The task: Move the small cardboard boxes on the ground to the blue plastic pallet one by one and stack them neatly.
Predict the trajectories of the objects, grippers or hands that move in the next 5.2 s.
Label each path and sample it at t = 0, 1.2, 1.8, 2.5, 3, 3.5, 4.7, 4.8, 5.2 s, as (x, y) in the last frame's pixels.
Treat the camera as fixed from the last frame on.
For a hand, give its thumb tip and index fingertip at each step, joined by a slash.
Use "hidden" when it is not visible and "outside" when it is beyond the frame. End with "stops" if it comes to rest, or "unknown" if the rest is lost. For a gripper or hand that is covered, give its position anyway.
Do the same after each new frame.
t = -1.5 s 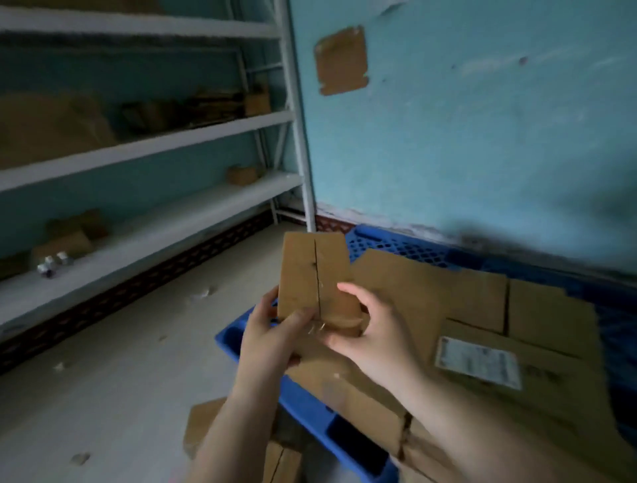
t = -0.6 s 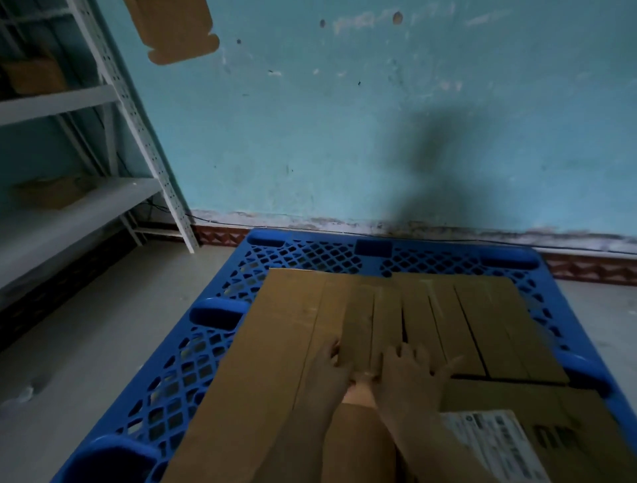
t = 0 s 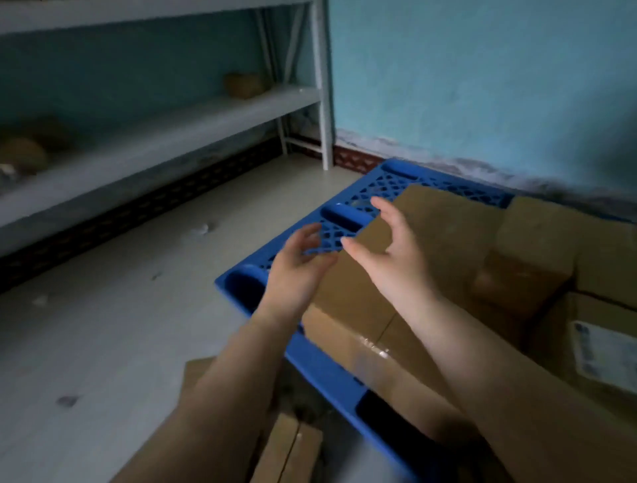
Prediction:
small cardboard box with barcode label: hidden outside (321, 209) (461, 233) (450, 260) stops
small cardboard box with white label: hidden outside hidden hidden hidden outside (295, 118) (351, 103) (403, 158)
left hand: (337, 249)/(324, 221) outside (332, 234)/(291, 229) (451, 248)/(432, 233) (210, 317)/(196, 309) outside (273, 157)/(246, 154) (326, 144)/(300, 138) (404, 205)/(386, 182)
right hand: (339, 233)/(368, 192) outside (324, 204)/(336, 164) (452, 236)/(456, 217) (222, 313)/(231, 276) outside/(150, 460) (317, 117)/(336, 96) (369, 104)/(387, 83) (428, 149)/(433, 132)

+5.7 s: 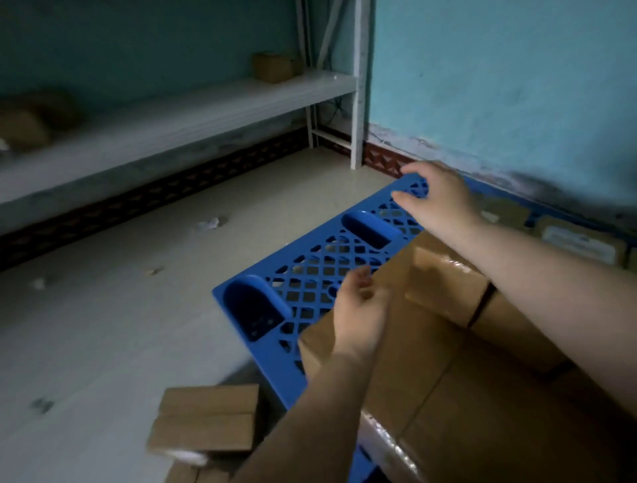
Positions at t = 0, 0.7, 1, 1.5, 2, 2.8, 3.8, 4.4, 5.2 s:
long plain cardboard box: (197, 473) outside outside (79, 376) (378, 342) (411, 328) stops
creased taped cardboard box: outside outside outside outside outside outside (144, 452) (604, 480) (495, 379)
left hand: (390, 279)/(373, 262) outside outside (33, 401)/(7, 375) (354, 388)/(283, 319) (194, 381)/(177, 357) outside/(70, 474) outside outside/(472, 402)
right hand: (393, 189)/(400, 164) outside/(183, 466) outside/(183, 452) (170, 272)/(210, 236) (421, 256)/(446, 228) (190, 338)/(200, 293) (169, 390)/(220, 319) (635, 328)/outside (513, 300)/(527, 273)

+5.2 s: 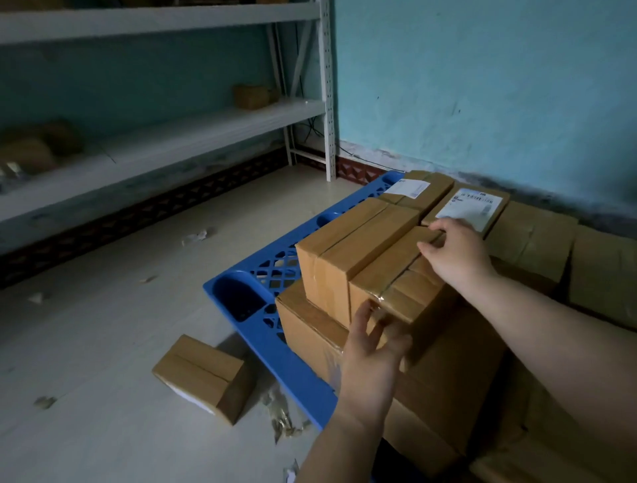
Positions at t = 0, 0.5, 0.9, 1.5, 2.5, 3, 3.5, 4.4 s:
creased taped cardboard box: (403, 284) (407, 268) stops
small cardboard box with side label: (204, 377) (204, 377) (189, 373) (190, 366) (503, 192) (505, 282) (518, 300) (471, 299)
left hand: (412, 332)/(381, 290) (187, 321)/(184, 323) (197, 379)/(190, 391) (182, 366)/(168, 372) (464, 217)/(421, 180) (473, 306)/(447, 271) (573, 370)/(479, 270) (443, 305)/(412, 265)
right hand: (419, 238)/(429, 221) (178, 311)/(187, 293) (204, 378)/(218, 346) (184, 359)/(207, 334) (508, 219)/(593, 214) (477, 327)/(598, 318) (492, 353)/outside (449, 367)/(560, 288)

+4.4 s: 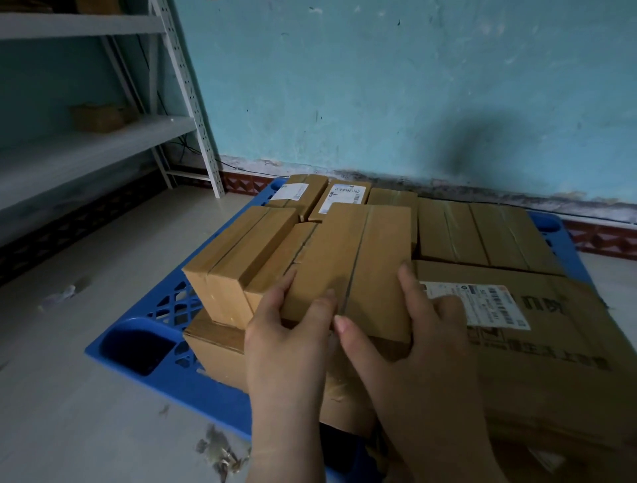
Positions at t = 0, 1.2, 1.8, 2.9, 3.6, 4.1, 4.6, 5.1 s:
small cardboard box with side label: (353, 274) (370, 287) (382, 299) stops
left hand: (327, 285)/(299, 258) (363, 294)/(339, 255) (334, 160)/(316, 144) (308, 193)/(282, 186) (345, 196)/(333, 180) (396, 198)/(387, 191) (434, 224)/(425, 204) (465, 243)/(453, 218)
right hand: (335, 331)/(399, 247) (358, 302)/(400, 257) (362, 162)/(403, 132) (336, 191)/(351, 178) (375, 191)/(392, 182) (408, 190)/(422, 179) (445, 205)/(456, 191) (485, 226)/(523, 207)

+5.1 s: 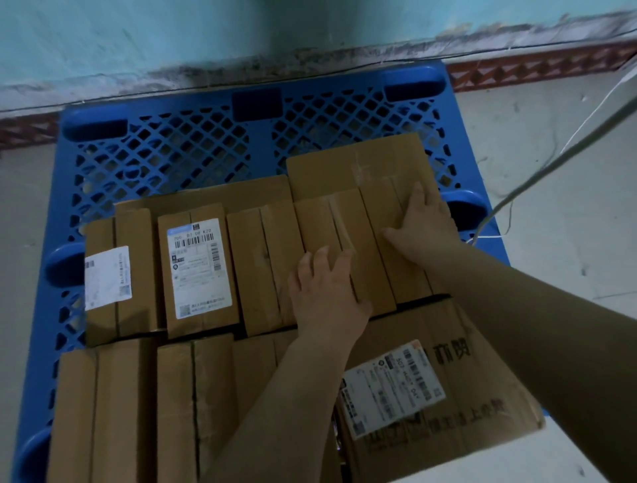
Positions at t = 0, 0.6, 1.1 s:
left hand: (369, 292)/(347, 242) (314, 439)/(292, 375) outside/(265, 409)
right hand: (383, 226)/(420, 177) (374, 460)/(345, 387) (363, 480)/(379, 322)

